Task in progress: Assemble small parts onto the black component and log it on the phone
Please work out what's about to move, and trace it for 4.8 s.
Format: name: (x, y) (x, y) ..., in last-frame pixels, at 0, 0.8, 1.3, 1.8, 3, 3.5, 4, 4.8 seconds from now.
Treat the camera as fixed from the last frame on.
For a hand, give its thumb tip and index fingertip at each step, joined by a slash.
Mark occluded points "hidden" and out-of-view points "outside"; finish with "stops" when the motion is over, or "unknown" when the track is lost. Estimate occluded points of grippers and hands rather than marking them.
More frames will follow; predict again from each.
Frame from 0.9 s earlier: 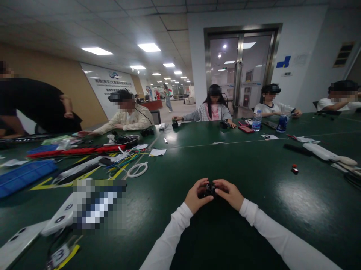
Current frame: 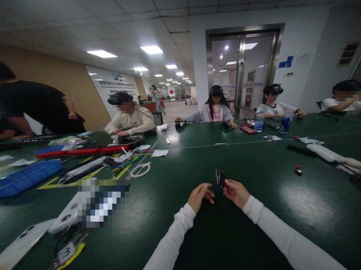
black clip-like component with wire handles: (221, 179) (210, 192) (214, 192) (212, 194) (211, 194) (210, 193) stops
left hand: (206, 184)/(212, 186) (203, 184)/(207, 184) (212, 196)/(212, 187) (213, 205)/(212, 182) (214, 205)/(211, 177) (213, 204)/(210, 177) (213, 200)/(206, 175) (212, 199)/(206, 176)
right hand: (225, 181)/(225, 182) (220, 193)/(214, 191) (223, 193)/(216, 189) (224, 194)/(218, 187) (220, 193)/(215, 189) (221, 190)/(218, 185) (232, 177)/(230, 175) (233, 175)/(231, 176)

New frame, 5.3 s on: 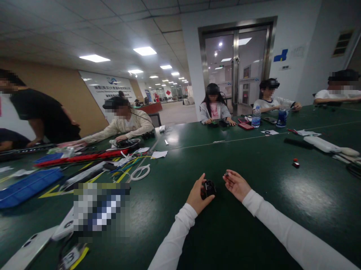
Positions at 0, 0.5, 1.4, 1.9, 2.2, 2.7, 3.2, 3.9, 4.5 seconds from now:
black clip-like component with wire handles: (208, 189) (175, 195) (153, 210) (154, 208) (154, 208) (156, 208) (155, 208) (155, 206) (152, 205)
small black and silver clip: (227, 175) (221, 178) (183, 192) (160, 200) hidden hidden hidden hidden hidden
left hand: (212, 197)/(205, 175) (179, 199)/(172, 183) (158, 216)/(152, 197) (158, 213)/(150, 196) (158, 212)/(150, 196) (158, 213)/(151, 196) (158, 214)/(151, 196) (159, 215)/(152, 196) (158, 212)/(149, 195)
right hand: (229, 175)/(230, 171) (223, 182)/(223, 177) (162, 204)/(157, 200) (164, 202)/(160, 197) (163, 200)/(162, 196) (162, 202)/(163, 196) (163, 205)/(160, 200) (165, 204)/(158, 201) (162, 207)/(154, 200)

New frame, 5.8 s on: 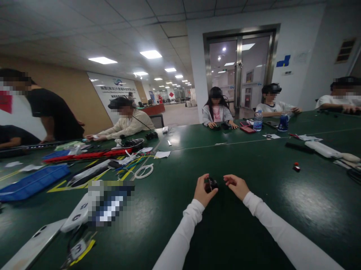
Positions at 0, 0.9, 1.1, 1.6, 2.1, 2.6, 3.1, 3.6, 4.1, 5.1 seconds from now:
black clip-like component with wire handles: (211, 184) (213, 190) (213, 191) (215, 182) (222, 176) (214, 187) (220, 188) (220, 189) (218, 190) (218, 186)
left hand: (216, 190)/(209, 175) (215, 200)/(213, 178) (215, 201)/(213, 178) (210, 184)/(209, 176) (208, 182)/(207, 176) (208, 186)/(210, 180) (214, 192)/(215, 186) (215, 191)/(214, 188) (213, 190)/(212, 188) (202, 180)/(201, 179)
right hand: (229, 185)/(224, 177) (223, 196)/(216, 184) (222, 195)/(215, 188) (222, 181)/(221, 179) (226, 175)/(225, 176) (222, 188)/(216, 186) (220, 197)/(216, 178) (219, 195)/(216, 185) (219, 192)/(220, 191) (224, 185)/(225, 186)

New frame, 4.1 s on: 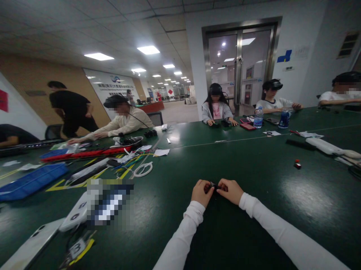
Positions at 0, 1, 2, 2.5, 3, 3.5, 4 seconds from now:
black clip-like component with wire handles: (218, 188) (218, 184) (218, 183) (182, 196) (157, 214) stops
small black and silver clip: hidden (201, 176) (202, 178) (169, 190) hidden hidden hidden
left hand: (213, 188)/(212, 186) (201, 179)/(200, 178) (202, 181)/(200, 179) (172, 194)/(169, 191) (154, 209)/(152, 205) (151, 211)/(150, 208) (151, 211)/(151, 208)
right hand: (219, 191)/(219, 189) (224, 183)/(224, 184) (225, 182)/(225, 182) (190, 194)/(189, 194) (162, 210)/(161, 210) stops

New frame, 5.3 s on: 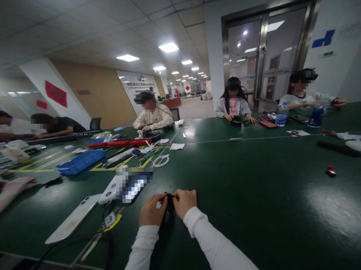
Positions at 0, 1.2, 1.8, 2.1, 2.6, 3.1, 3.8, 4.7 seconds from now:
black clip-like component with wire handles: (170, 202) (159, 189) (186, 180) (238, 178) (232, 176) (232, 175) stops
left hand: (166, 198)/(166, 195) (157, 185)/(157, 183) (184, 178)/(185, 177) (236, 181)/(239, 180) (229, 175)/(229, 172) (232, 176)/(233, 171) (227, 171)/(228, 170) (230, 175)/(229, 169)
right hand: (176, 197)/(175, 198) (185, 191)/(180, 189) (247, 175)/(244, 171) (243, 181)/(236, 171) (235, 182)/(234, 170) (234, 184)/(233, 167) stops

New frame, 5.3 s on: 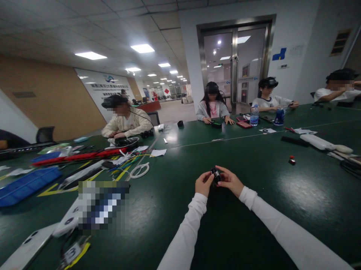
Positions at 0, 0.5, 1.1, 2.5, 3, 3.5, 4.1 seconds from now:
small black and silver clip: hidden hidden hidden (205, 170) (211, 171) (215, 174) hidden
left hand: (214, 176)/(213, 173) (218, 181)/(217, 173) (217, 180)/(217, 174) (205, 172)/(204, 169) (210, 174)/(209, 171) (214, 177)/(214, 173) (214, 176)/(212, 174)
right hand: (219, 185)/(218, 167) (219, 185)/(217, 168) (219, 188)/(216, 170) (218, 188)/(216, 169) (219, 188)/(217, 170) (216, 191)/(214, 172) (218, 182)/(216, 178)

